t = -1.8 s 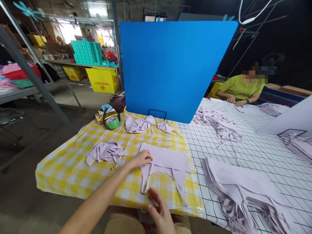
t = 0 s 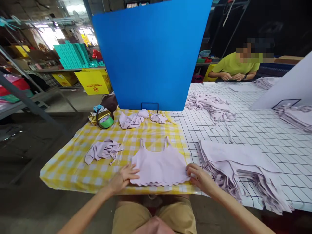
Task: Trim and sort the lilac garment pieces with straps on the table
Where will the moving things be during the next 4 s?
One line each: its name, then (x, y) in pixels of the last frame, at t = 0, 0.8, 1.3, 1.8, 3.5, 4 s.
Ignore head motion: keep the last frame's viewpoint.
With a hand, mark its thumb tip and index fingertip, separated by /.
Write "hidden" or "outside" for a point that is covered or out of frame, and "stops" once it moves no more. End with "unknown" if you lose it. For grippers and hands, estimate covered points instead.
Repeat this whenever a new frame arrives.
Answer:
lilac camisole with straps: (159, 167) (172, 173) (293, 184) (237, 154) stops
lilac camisole with straps: (103, 151) (103, 151) hidden hidden (124, 141) (151, 156)
left hand: (127, 180)/(140, 178) (135, 171)/(144, 169) (209, 159)/(209, 156) (202, 143)/(201, 138) (123, 147)/(124, 146) (141, 149)/(144, 143)
right hand: (193, 177)/(188, 177) (216, 171)/(210, 172) outside (261, 147)/(260, 150) (161, 152)/(160, 143) (161, 146)/(162, 150)

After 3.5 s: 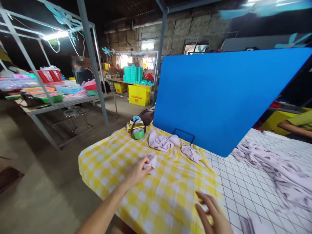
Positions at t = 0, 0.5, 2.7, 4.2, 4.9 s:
lilac camisole with straps: (151, 163) (178, 201) (216, 228) (196, 193) (202, 201)
left hand: (146, 168)/(147, 167) (166, 184)/(172, 178) (222, 202)/(215, 204) (173, 140)/(170, 133) (198, 212)/(190, 199)
right hand: (189, 202)/(189, 189) (194, 197)/(192, 202) (216, 202)/(207, 194) (214, 179)/(214, 185) (216, 187)/(212, 184)

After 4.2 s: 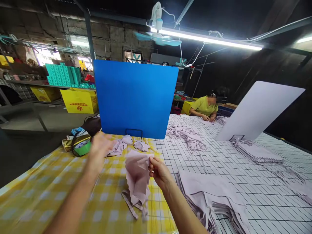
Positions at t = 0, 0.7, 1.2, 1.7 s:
lilac camisole with straps: (138, 175) (144, 179) (153, 166) (130, 200)
left hand: (114, 141)/(112, 135) (144, 189)/(140, 183) (153, 149)/(153, 150) (112, 202)/(106, 210)
right hand: (150, 157)/(152, 162) (151, 162)/(150, 162) (165, 148)/(165, 146) outside

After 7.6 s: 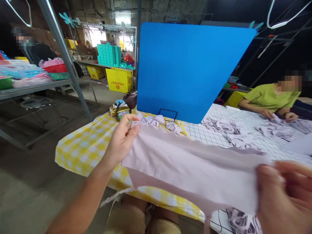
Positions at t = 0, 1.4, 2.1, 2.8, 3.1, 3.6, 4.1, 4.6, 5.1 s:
lilac camisole with straps: (190, 170) (167, 165) (168, 164) (164, 163) (164, 164) (164, 164) (166, 164) (171, 164) (170, 162)
left hand: (140, 126)/(139, 121) (146, 146)/(149, 143) (151, 156)/(150, 145) (190, 188)/(188, 170) (189, 187)/(188, 169) (188, 185)/(187, 169) (186, 183)/(187, 169) (206, 216)/(207, 222) (200, 208)/(193, 211)
right hand: (249, 176)/(250, 165) (195, 158)/(195, 159) (190, 168)/(191, 162) outside outside outside outside (205, 221)/(198, 227) (201, 216)/(196, 207)

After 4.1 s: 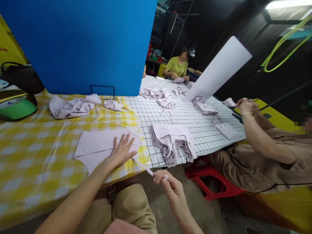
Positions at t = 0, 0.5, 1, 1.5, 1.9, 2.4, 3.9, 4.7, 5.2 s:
left hand: (134, 151)/(134, 139) (146, 167)/(148, 170) (142, 164)/(138, 170) (126, 147)/(127, 145) (123, 144)/(125, 146) (125, 142)/(126, 145) (121, 147)/(124, 139) unknown
right hand: (162, 178)/(156, 187) (147, 170)/(144, 177) (144, 169)/(141, 164) (134, 146)/(133, 149) (131, 143)/(129, 146) (131, 141)/(129, 144) (133, 149)/(136, 145) (73, 210)/(79, 204) (88, 221)/(90, 220)

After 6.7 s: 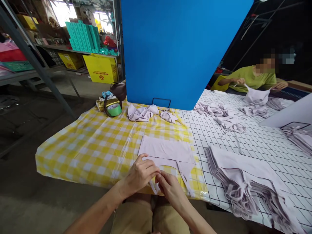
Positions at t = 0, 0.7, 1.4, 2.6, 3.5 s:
left hand: (157, 170)/(158, 173) (155, 167)/(155, 170) (157, 159)/(154, 159) (158, 153)/(157, 154) (158, 153)/(157, 153)
right hand: (157, 173)/(158, 184) (157, 171)/(157, 165) (161, 154)/(161, 158) (165, 153)/(160, 155) (165, 154)/(159, 155)

